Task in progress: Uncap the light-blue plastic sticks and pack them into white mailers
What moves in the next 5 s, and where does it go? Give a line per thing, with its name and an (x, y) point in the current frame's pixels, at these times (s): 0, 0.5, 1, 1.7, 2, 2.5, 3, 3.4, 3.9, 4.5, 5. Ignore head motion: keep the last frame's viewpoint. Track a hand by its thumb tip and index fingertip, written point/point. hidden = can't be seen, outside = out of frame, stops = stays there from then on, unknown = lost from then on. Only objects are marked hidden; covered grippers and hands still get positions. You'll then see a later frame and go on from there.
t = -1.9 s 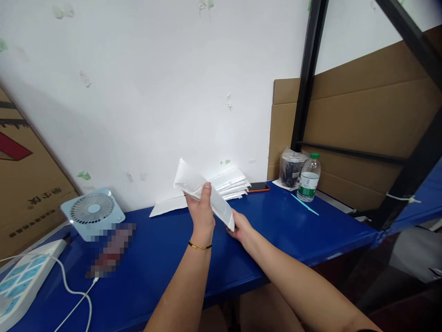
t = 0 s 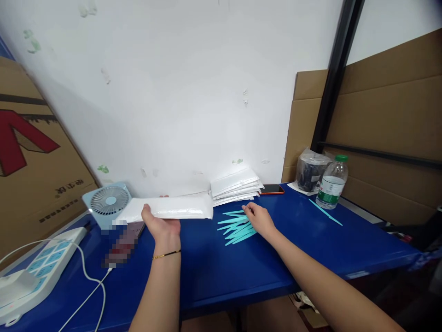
white padded mailer: (166, 208) (186, 228) (184, 228) (191, 219) stops
light-blue plastic stick: hidden hidden (241, 226) (240, 221) (234, 216) stops
light-blue plastic stick: hidden hidden hidden hidden (245, 229) (246, 231) (242, 227) (236, 219) (236, 219) hidden hidden
light-blue plastic stick: hidden hidden hidden hidden hidden hidden (246, 233) (247, 233) (237, 215) (237, 215) hidden
light-blue plastic stick: hidden hidden hidden hidden hidden hidden hidden hidden (243, 236) (243, 236) (242, 223)
left hand: (150, 205)/(157, 197) (181, 232)/(185, 231) (208, 228)/(207, 220) (237, 222)/(237, 223) (234, 220)/(234, 217) (240, 231)/(236, 232) (238, 230)/(234, 231) (240, 233)/(236, 231) (239, 231)/(234, 228) (236, 229)/(233, 226) (234, 225)/(232, 226)
right hand: (242, 209)/(247, 217) (241, 233)/(234, 212) (252, 217)/(247, 214) (250, 217)/(252, 217) (256, 214)/(256, 214) (251, 225)/(252, 226) (252, 225)/(254, 226) (262, 229)/(262, 225) (261, 224)/(262, 222) (260, 216)/(262, 216) (255, 222)/(258, 222)

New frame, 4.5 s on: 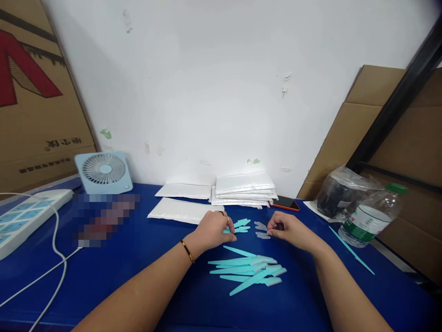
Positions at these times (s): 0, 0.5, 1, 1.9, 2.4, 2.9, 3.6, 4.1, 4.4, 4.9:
light-blue plastic stick: (243, 253) (246, 235) (246, 234) hidden hidden hidden hidden hidden hidden hidden
light-blue plastic stick: (236, 262) (236, 262) (246, 259) (241, 238) hidden hidden hidden hidden hidden hidden
light-blue plastic stick: (251, 281) (251, 281) (251, 281) (251, 281) (251, 281) (251, 281) (251, 281) (255, 270) (251, 243) hidden
left hand: (236, 240)/(232, 234) (235, 233)/(231, 234) (243, 261)/(237, 256) (235, 241)/(230, 237) (244, 263)/(235, 261) (240, 248)/(234, 237) (238, 239)/(233, 232) (253, 271)/(243, 263) (241, 244)/(233, 246) (251, 274)/(245, 269)
right hand: (269, 231)/(270, 232) (262, 237)/(265, 238) (263, 258)/(263, 252) (267, 236)/(270, 236) (267, 266)/(263, 256) (271, 235)/(271, 233) (273, 235)/(272, 231) (279, 269)/(274, 261) (271, 247)/(272, 244) (289, 286)/(283, 275)

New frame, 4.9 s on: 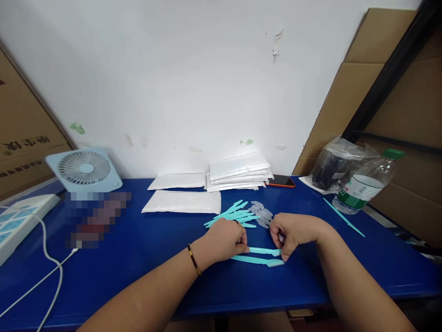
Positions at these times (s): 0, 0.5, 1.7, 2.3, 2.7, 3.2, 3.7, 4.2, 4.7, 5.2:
light-blue plastic stick: (258, 250) (250, 224) hidden hidden hidden hidden hidden hidden hidden hidden
light-blue plastic stick: hidden hidden (240, 224) (240, 224) (240, 224) (239, 221) (241, 210) stops
left hand: (250, 254)/(244, 250) (251, 257)/(242, 243) (238, 216)/(235, 208) (226, 212)/(225, 214) (231, 212)/(228, 210) (233, 220)/(230, 223) (231, 213)/(231, 214) (226, 208)/(227, 208) (228, 209)/(231, 208) (237, 228)/(233, 230)
right hand: (287, 260)/(281, 250) (277, 233)/(275, 226) (258, 203)/(258, 204) (257, 206)/(255, 208) (251, 206)/(249, 207) (264, 212)/(261, 211) (266, 210)/(264, 210) (264, 209)/(261, 207) (255, 209)/(252, 208) (256, 217)/(255, 218)

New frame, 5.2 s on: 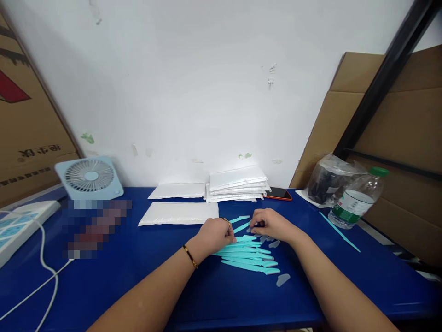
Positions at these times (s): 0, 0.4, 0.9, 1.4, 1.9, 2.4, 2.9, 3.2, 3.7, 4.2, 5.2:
light-blue plastic stick: (240, 239) (235, 222) (238, 224) (237, 216) (237, 216) hidden hidden hidden hidden hidden hidden
light-blue plastic stick: hidden (233, 236) (233, 236) (236, 236) (235, 231) (237, 226) (238, 220) (238, 220) hidden hidden hidden
light-blue plastic stick: hidden hidden hidden hidden hidden hidden (240, 241) (242, 241) (238, 217) (238, 216) hidden
light-blue plastic stick: hidden hidden hidden hidden hidden hidden hidden hidden (235, 244) (235, 244) (238, 226)
left hand: (234, 240)/(230, 242) (227, 224)/(226, 226) (232, 223)/(229, 225) (231, 236)/(228, 236) (230, 231)/(227, 232) (237, 231)/(236, 224) (232, 224)/(234, 218) (237, 242)/(233, 242) (232, 219)/(231, 223) (231, 217)/(228, 221) (231, 231)/(230, 233)
right hand: (253, 229)/(253, 230) (255, 222)/(253, 223) (249, 224)/(246, 225) (259, 234)/(258, 234) (257, 229)/(251, 231) (250, 225)/(245, 227) (263, 222)/(261, 222) (262, 215)/(260, 213) (264, 209)/(265, 208) (262, 215)/(263, 214) (268, 225)/(268, 226)

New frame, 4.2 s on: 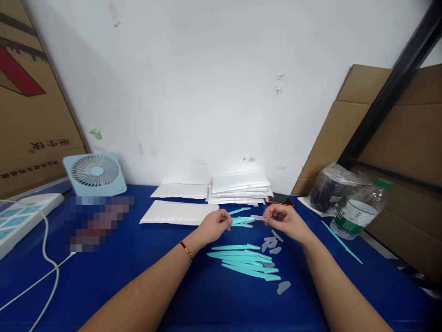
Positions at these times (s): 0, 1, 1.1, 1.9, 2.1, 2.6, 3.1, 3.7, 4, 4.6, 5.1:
light-blue plastic stick: (236, 247) (240, 229) (241, 230) (241, 223) (241, 224) hidden hidden hidden hidden hidden hidden
light-blue plastic stick: hidden hidden hidden (232, 251) (232, 251) (241, 241) (242, 227) (244, 228) (244, 228) hidden hidden
translucent plastic cap: hidden (266, 246) (266, 246) (266, 246) (266, 246) (266, 246) (266, 246) (266, 246) (266, 246) (263, 240) (262, 217)
left hand: (234, 220)/(231, 224) (233, 234)/(232, 236) (233, 231)/(231, 233) (224, 219)/(231, 218) (228, 225)/(235, 221) (235, 240)/(233, 243) (234, 229)/(232, 231) (235, 230)/(232, 233) (235, 230)/(233, 232) (238, 245)/(233, 248) (239, 248)/(236, 245)
right hand: (265, 220)/(266, 219) (270, 230)/(270, 231) (267, 231)/(267, 231) (266, 239)/(264, 236) (265, 237)/(266, 236) (267, 245)/(266, 243) (262, 236)/(263, 235) (262, 235)/(262, 235) (260, 235)/(261, 235) (266, 241)/(265, 242) (266, 218)/(263, 216)

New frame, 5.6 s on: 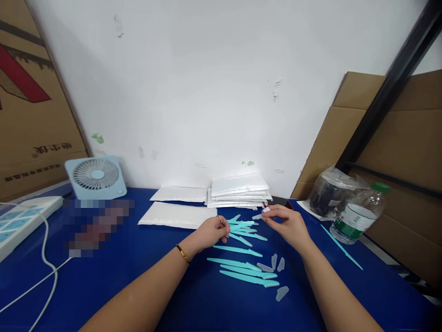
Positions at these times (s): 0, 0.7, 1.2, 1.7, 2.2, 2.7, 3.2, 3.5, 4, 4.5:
light-blue plastic stick: (238, 250) (238, 250) (243, 252) (243, 221) (240, 224) hidden hidden hidden hidden hidden
light-blue plastic stick: (233, 263) (233, 263) (233, 263) (233, 263) (233, 263) (241, 244) (242, 238) hidden hidden hidden
light-blue plastic stick: hidden (248, 269) (248, 269) (248, 269) (248, 269) (248, 269) (248, 269) (248, 269) (242, 246) (236, 226)
translucent plastic cap: (264, 267) (264, 267) (264, 267) (264, 267) (264, 267) (264, 267) (264, 267) (264, 267) (266, 249) (266, 220)
translucent plastic cap: (281, 265) (281, 265) (281, 265) (281, 265) (281, 265) (268, 241) (257, 240) hidden hidden hidden
translucent plastic cap: (274, 261) (274, 261) (272, 255) (263, 212) hidden hidden hidden hidden hidden hidden
left hand: (231, 230)/(229, 232) (229, 228)/(229, 230) (235, 251)/(232, 250) (234, 227)/(231, 227) (231, 229)/(231, 225) (233, 246)/(230, 247) (236, 238)/(233, 237) (241, 254)/(239, 244) (227, 246)/(225, 246) (228, 222)/(225, 229)
right hand: (265, 219)/(262, 217) (263, 228)/(259, 226) (274, 259)/(271, 257) (269, 211)/(269, 210) (265, 232)/(263, 227) (271, 248)/(272, 246) (258, 244)/(258, 241) (266, 254)/(264, 249) (273, 252)/(270, 251) (275, 224)/(273, 229)

